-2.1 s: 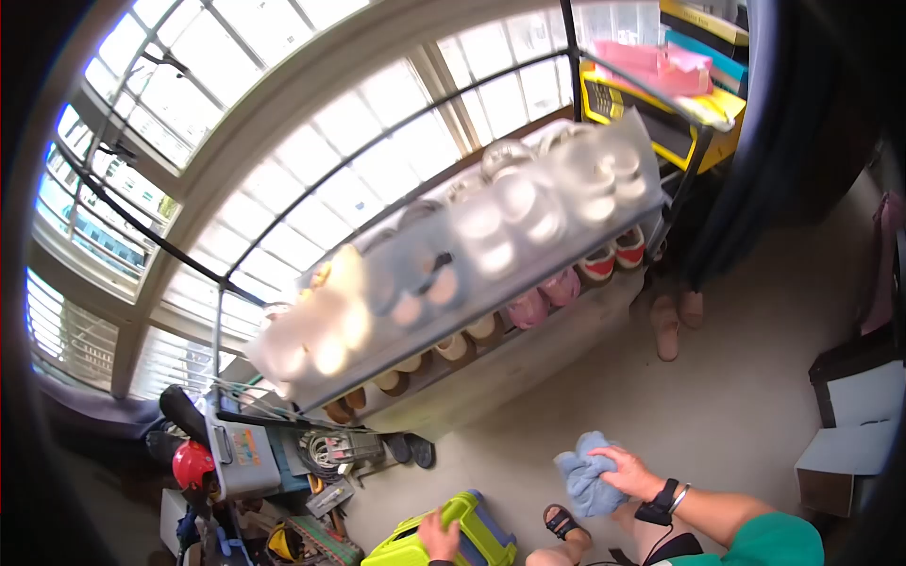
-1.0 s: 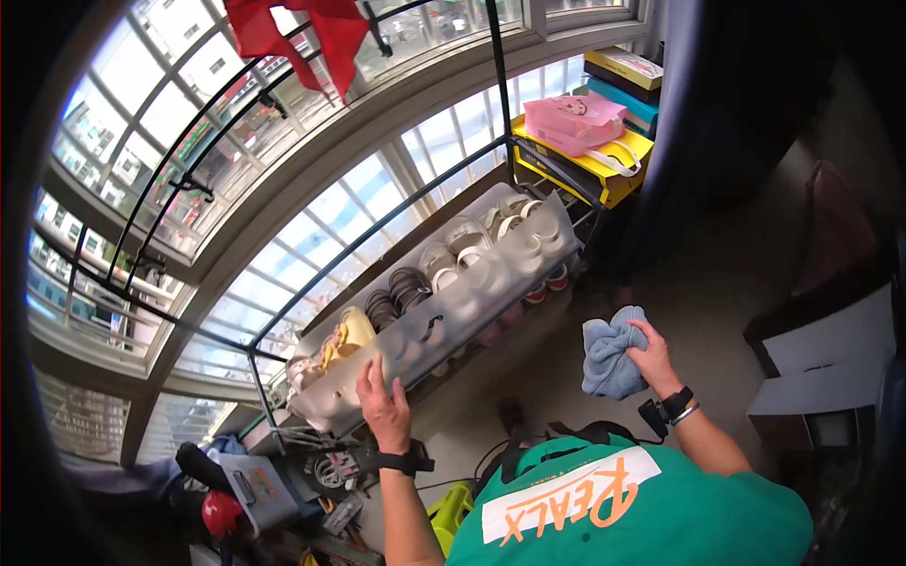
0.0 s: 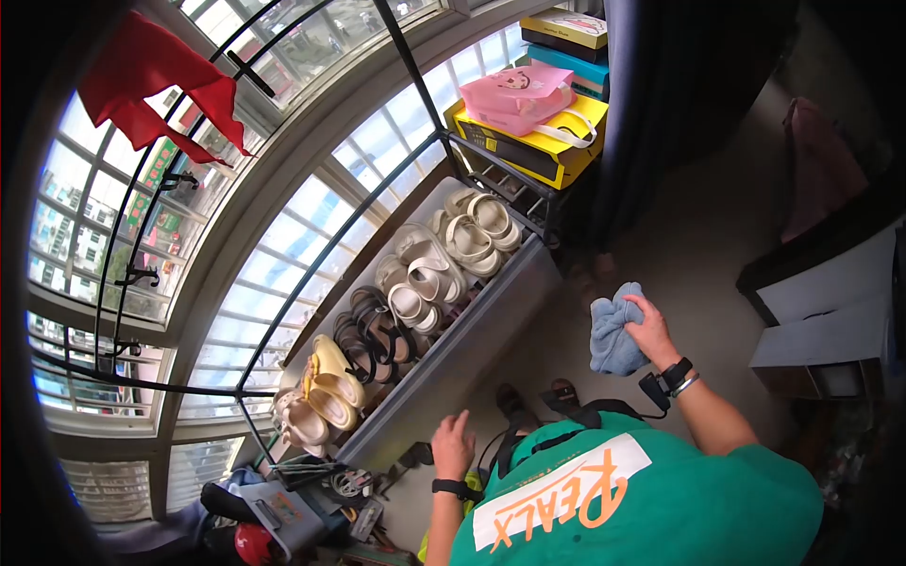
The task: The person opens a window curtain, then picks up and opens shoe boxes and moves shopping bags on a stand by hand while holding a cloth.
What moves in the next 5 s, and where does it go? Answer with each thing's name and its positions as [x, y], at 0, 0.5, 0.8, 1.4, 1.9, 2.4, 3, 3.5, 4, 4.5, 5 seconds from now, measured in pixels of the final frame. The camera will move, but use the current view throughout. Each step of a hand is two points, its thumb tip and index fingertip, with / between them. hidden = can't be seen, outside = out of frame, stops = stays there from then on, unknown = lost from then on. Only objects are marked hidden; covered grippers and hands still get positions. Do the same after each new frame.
blue cloth: [617, 331] [581, 308] [534, 275] [456, 354] [407, 453] [488, 345] [385, 485] [471, 430] [374, 478] [354, 509] [429, 464]
translucent plastic dust cover: [460, 350] [460, 350] [439, 364] [427, 378] [439, 366] [445, 363] [446, 360] [451, 358] [469, 342] stops
left hand: [473, 438]/[465, 413] [402, 407]/[390, 391] [374, 443]/[360, 425] [369, 452]/[363, 426] [365, 436]/[364, 423] [365, 431]/[365, 419] [365, 432]/[366, 421] [371, 441]/[363, 420] [374, 501]/[358, 450] [337, 526]/[331, 485] [391, 467]/[401, 435]
right hand: [630, 324]/[626, 299] [607, 296]/[615, 274] [553, 264]/[559, 249] [464, 350]/[467, 324] [412, 438]/[396, 424] [496, 348]/[509, 316] [374, 471]/[362, 451] [487, 429]/[477, 403] [379, 495]/[358, 460] [409, 474]/[402, 459] [520, 455]/[518, 435]

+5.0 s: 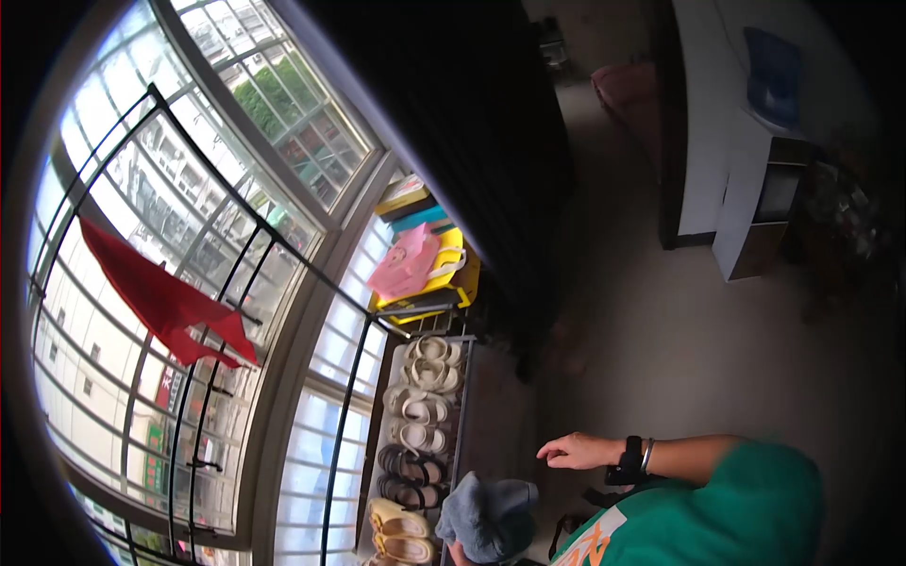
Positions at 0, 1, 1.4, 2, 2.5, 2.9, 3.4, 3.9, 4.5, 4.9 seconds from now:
blue cloth: [488, 516] [533, 337] [494, 212] [490, 228] [487, 239] [485, 246] [493, 214] [489, 225] [483, 224] [479, 229]
dark blue curtain: [453, 141] [453, 141] [453, 141] [371, 54] [438, 68] [470, 103] [458, 100] [449, 101] [430, 107] [430, 107]
left hand: [458, 531]/[455, 509] [525, 351]/[513, 337] [502, 219]/[497, 211] [473, 189]/[464, 190] [470, 216]/[458, 220] [483, 250]/[471, 259] [490, 214]/[480, 228] [490, 224]/[479, 241] [489, 219]/[480, 238] [485, 226]/[475, 245]
right hand: [549, 464]/[539, 456] [625, 229]/[618, 212] [496, 140]/[473, 123] [387, 123]/[385, 124] [433, 61]/[433, 65] [437, 76]/[432, 76] [437, 98]/[436, 85] [424, 124]/[418, 114] [425, 165]/[413, 162] [426, 191]/[407, 186]

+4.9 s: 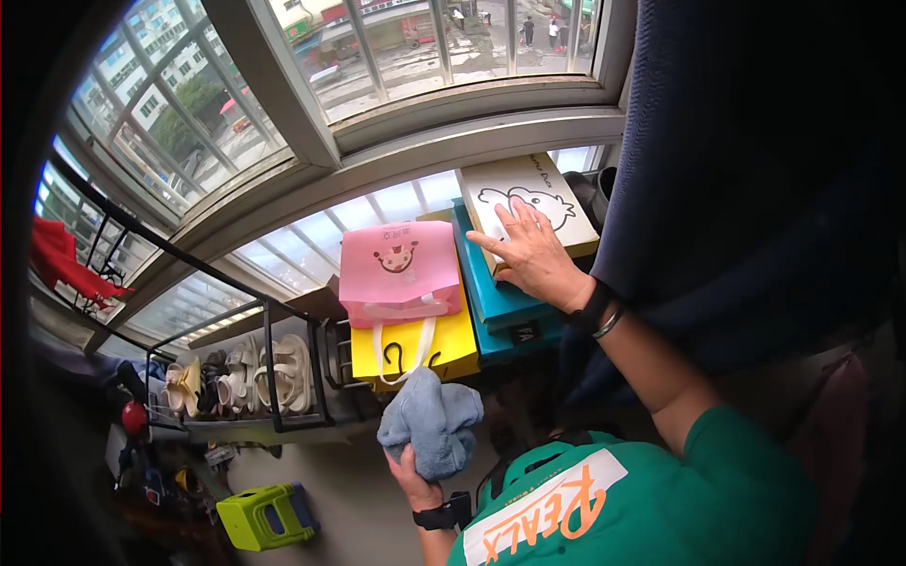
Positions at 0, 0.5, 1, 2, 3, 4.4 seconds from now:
blue cloth: [430, 422] [416, 436] [418, 423] [451, 233] [479, 276] [309, 432]
yellow and white duck shoe box: [527, 209] [529, 208] [522, 213] [515, 218] [463, 286] [546, 176]
left hand: [411, 447]/[394, 423] [395, 456]/[385, 434] [393, 444]/[384, 416] [426, 244]/[412, 220] [467, 330]/[469, 278] [286, 458]/[263, 440]
right hand: [501, 273]/[476, 235] [496, 271]/[489, 250] [537, 232]/[541, 206] [563, 216]/[548, 219] [511, 292]/[501, 250] [623, 216]/[592, 207]

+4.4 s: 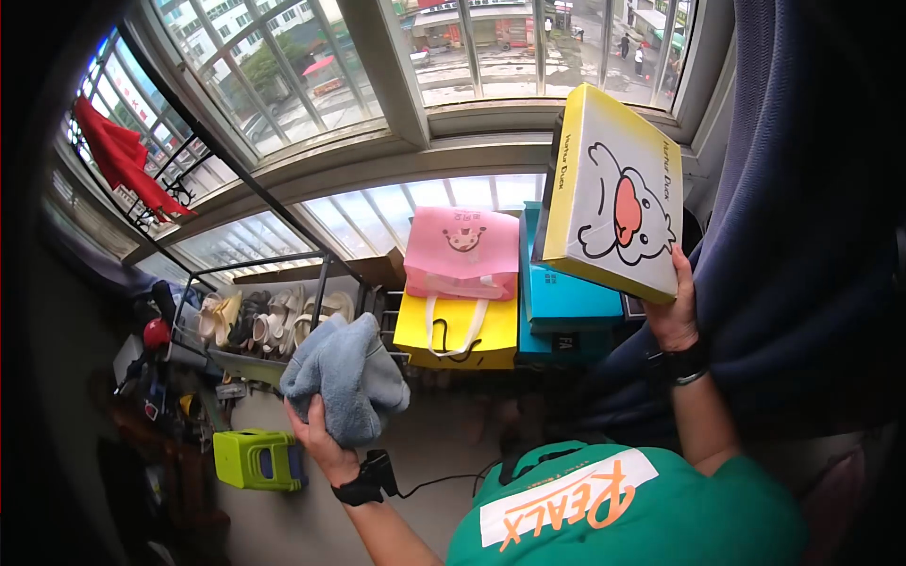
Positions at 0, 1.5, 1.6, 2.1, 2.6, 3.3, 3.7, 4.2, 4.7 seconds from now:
blue cloth: [345, 376] hidden hidden hidden hidden [462, 298] stops
yellow and white duck shoe box: [616, 198] [481, 311] [473, 314] [414, 326] [402, 315] [364, 405] [464, 483] stops
teal shoe box with orange flower logo: [566, 283] [566, 283] [566, 283] [566, 283] [566, 283] [566, 283] [565, 265] [570, 263] [572, 259]
left hand: [316, 395]/[296, 375] [444, 341]/[404, 306] [451, 349]/[409, 314] [428, 345]/[371, 322] [386, 370]/[355, 348] [367, 426]/[360, 414] [377, 503]/[374, 504] [477, 366]/[475, 349] [524, 284]/[526, 284]
right hand: [677, 248]/[651, 234] [546, 299]/[532, 289] [539, 301]/[527, 289] [481, 409]/[460, 345] [502, 347]/[512, 299] [527, 315]/[532, 270] [601, 305]/[616, 268] [600, 309]/[617, 284] [575, 328]/[600, 287]

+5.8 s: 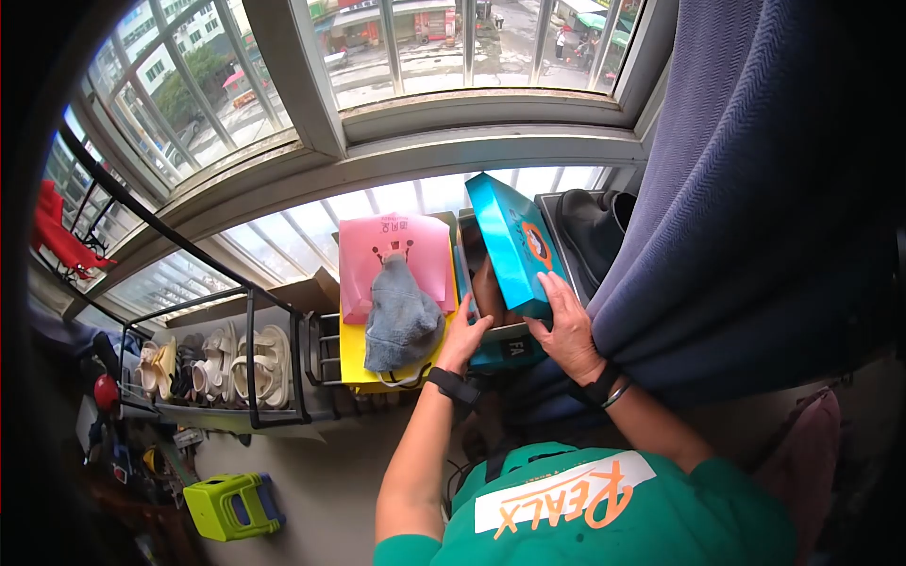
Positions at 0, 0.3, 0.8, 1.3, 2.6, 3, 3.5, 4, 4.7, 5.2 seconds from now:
dark blue curtain: [736, 212] [736, 212] [786, 293] [843, 299] stops
pair of black boots: [596, 229] [596, 229] [596, 229] [617, 236] [750, 283] [744, 274] [752, 260] [757, 264] [748, 258] [744, 257]
black shoe box: [566, 255] [566, 255] [566, 255] [566, 255] [622, 242] [616, 242] [607, 237] [623, 231] [620, 240] [600, 246]
left hand: [489, 319]/[467, 293] [468, 316]/[450, 302] [491, 323]/[466, 297] [488, 324]/[464, 298] [603, 300]/[612, 266] [618, 320]/[634, 303] [653, 300]/[665, 285] [634, 275]/[643, 255] [605, 301]/[578, 292] [565, 288]/[567, 302]
right hand: [531, 318]/[541, 276] [566, 303]/[577, 273] [679, 301]/[696, 281] [634, 224]/[643, 200] [794, 309]/[794, 295] [792, 302]/[789, 289] [806, 309]/[805, 294] [804, 307]/[811, 286] [795, 281]/[796, 265] [791, 277]/[790, 261]

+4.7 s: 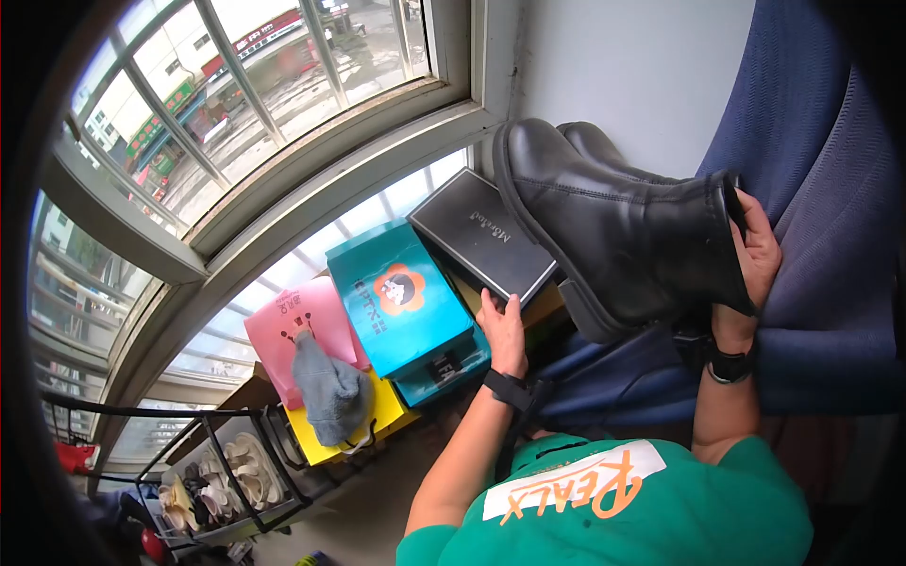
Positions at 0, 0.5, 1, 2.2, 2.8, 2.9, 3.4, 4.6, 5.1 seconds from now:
pair of black boots: [619, 229] [612, 229] [599, 226] [604, 241] [597, 241] [589, 250] [474, 239] stops
black shoe box: [483, 238] [482, 240] [483, 238] [482, 237] [480, 240] [481, 243] [484, 286] stops
teal shoe box with black label: [440, 371] [440, 371] [440, 371] [440, 371] [440, 371] [440, 371] [440, 371] [422, 377] [431, 388]
left hand: [510, 294]/[482, 292] [472, 290]/[485, 300] [480, 287]/[485, 290] [505, 270]/[480, 281] [502, 281]/[474, 286] [513, 296]/[479, 293] [433, 397]/[437, 391] [415, 383]/[404, 388] [421, 388]/[416, 391]
right hand: [721, 208]/[715, 184] [712, 204]/[705, 182] [698, 197]/[690, 177] [696, 197]/[687, 180] [686, 200]/[675, 182] [669, 202]/[658, 186] [508, 189]/[503, 174] [505, 196]/[501, 180] [506, 197]/[503, 179]

